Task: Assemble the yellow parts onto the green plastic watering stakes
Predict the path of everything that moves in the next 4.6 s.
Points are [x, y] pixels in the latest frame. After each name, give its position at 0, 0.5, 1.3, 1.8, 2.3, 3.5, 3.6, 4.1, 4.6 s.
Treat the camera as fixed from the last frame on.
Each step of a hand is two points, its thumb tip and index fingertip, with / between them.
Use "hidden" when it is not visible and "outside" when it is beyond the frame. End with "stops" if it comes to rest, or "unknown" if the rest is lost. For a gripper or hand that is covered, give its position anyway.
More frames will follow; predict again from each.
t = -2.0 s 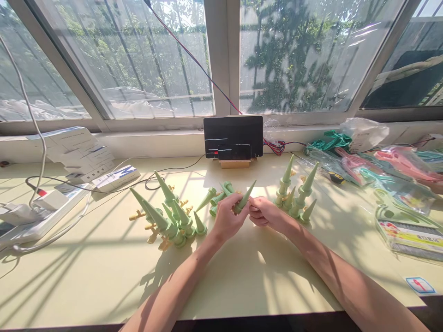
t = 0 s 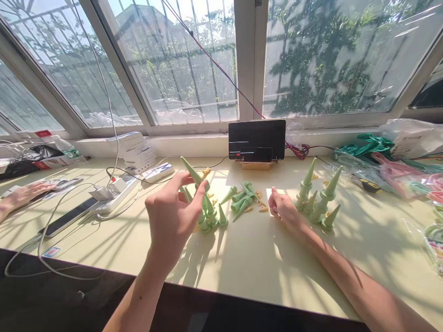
green plastic watering stake with yellow valve: [196, 177] [203, 184] [206, 189] [206, 189] [208, 193] stops
left hand: [204, 183]/[197, 180] [207, 191]/[202, 183] [211, 195]/[199, 173] [211, 191]/[203, 173] [255, 213]/[256, 217] [269, 219]/[270, 228] [269, 219]/[270, 229] [274, 224]/[272, 232] [278, 226]/[271, 237]
right hand: [271, 187]/[273, 207] [271, 187]/[273, 207] [269, 188]/[271, 207] [268, 189]/[270, 208] [252, 178]/[254, 166] [251, 170]/[254, 156] [251, 170]/[255, 157] [256, 184]/[253, 181] [266, 189]/[262, 189]

